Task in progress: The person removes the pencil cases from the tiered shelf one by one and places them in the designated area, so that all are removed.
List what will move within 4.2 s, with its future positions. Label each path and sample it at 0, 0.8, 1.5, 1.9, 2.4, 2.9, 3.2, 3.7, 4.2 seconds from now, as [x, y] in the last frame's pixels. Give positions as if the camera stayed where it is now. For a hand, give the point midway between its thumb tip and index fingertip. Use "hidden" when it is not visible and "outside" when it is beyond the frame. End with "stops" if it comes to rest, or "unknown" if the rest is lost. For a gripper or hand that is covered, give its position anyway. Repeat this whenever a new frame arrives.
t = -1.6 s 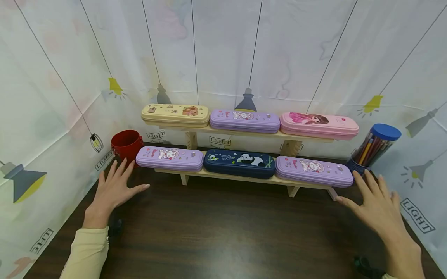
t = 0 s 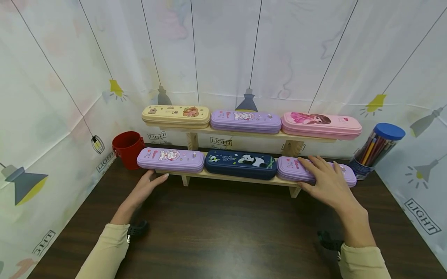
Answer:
purple bunny pencil case: [316, 170] [323, 180] [366, 201] [387, 216] [409, 239] [415, 246] [414, 246] [414, 246] [414, 242]
right hand: [304, 170] [310, 174] [348, 192] [371, 200] [394, 215] [403, 221] [403, 221] [400, 219] [368, 198]

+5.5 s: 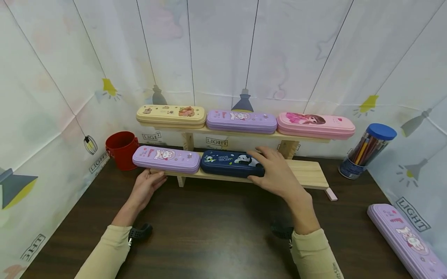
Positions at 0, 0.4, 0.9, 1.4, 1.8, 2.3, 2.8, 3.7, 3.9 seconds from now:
navy panda pencil case: [237, 164] [236, 164] [239, 166] [250, 172] [267, 175] [287, 183] [313, 194] [364, 223] [375, 230]
right hand: [255, 164] [239, 162] [241, 165] [250, 171] [266, 174] [285, 178] [308, 184] [359, 203] [366, 209]

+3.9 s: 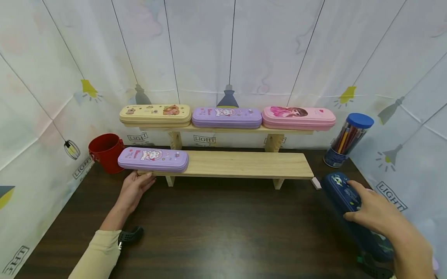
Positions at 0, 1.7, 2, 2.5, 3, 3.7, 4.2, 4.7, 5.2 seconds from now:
navy panda pencil case: [356, 214] [363, 229] stops
purple bunny pencil case: [153, 159] [153, 159] [153, 159] [153, 159] [153, 159] [153, 159] [154, 158] [158, 160] [172, 163]
right hand: [348, 194] [346, 203] [325, 188] [278, 176] [233, 173] [198, 168] [181, 164] [179, 166] [190, 166]

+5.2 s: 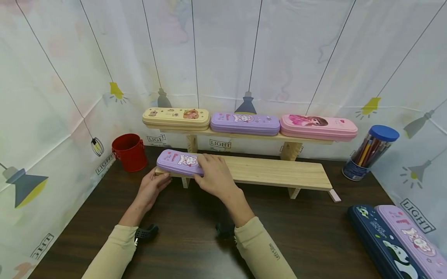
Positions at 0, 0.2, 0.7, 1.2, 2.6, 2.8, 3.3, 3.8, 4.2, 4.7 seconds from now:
purple bunny pencil case: [189, 165] [192, 167] [204, 173] [220, 179] [295, 213] [306, 216] [338, 236] [350, 250] stops
right hand: [206, 169] [205, 169] [214, 175] [231, 179] [302, 213] [313, 217] [345, 234] [352, 248] [349, 251] [344, 223]

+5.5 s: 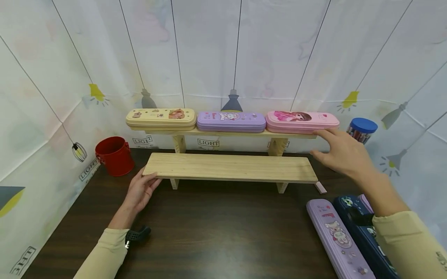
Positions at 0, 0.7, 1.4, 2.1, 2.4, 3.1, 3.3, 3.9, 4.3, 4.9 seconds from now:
pink girl-print pencil case: [302, 122] [303, 121] [303, 122] [306, 134] [310, 144] [303, 183] [299, 194] [292, 217] [296, 226] [307, 236]
right hand: [317, 142] [307, 123] [304, 125] [308, 133] [307, 139] [297, 174] [294, 183] [287, 203] [289, 211] [298, 217]

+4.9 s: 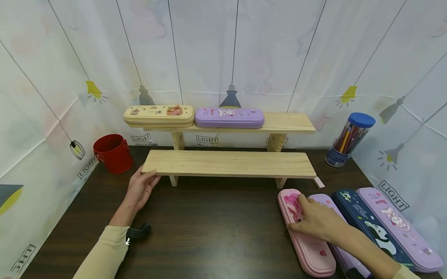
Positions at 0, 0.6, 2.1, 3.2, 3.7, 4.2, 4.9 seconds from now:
purple bunny pencil case: [230, 117] [230, 117] [230, 117] [230, 118] [231, 120] [234, 127] [243, 144]
right hand: [297, 212] [303, 215] [263, 127] [235, 121] [237, 123] [238, 128] [247, 143]

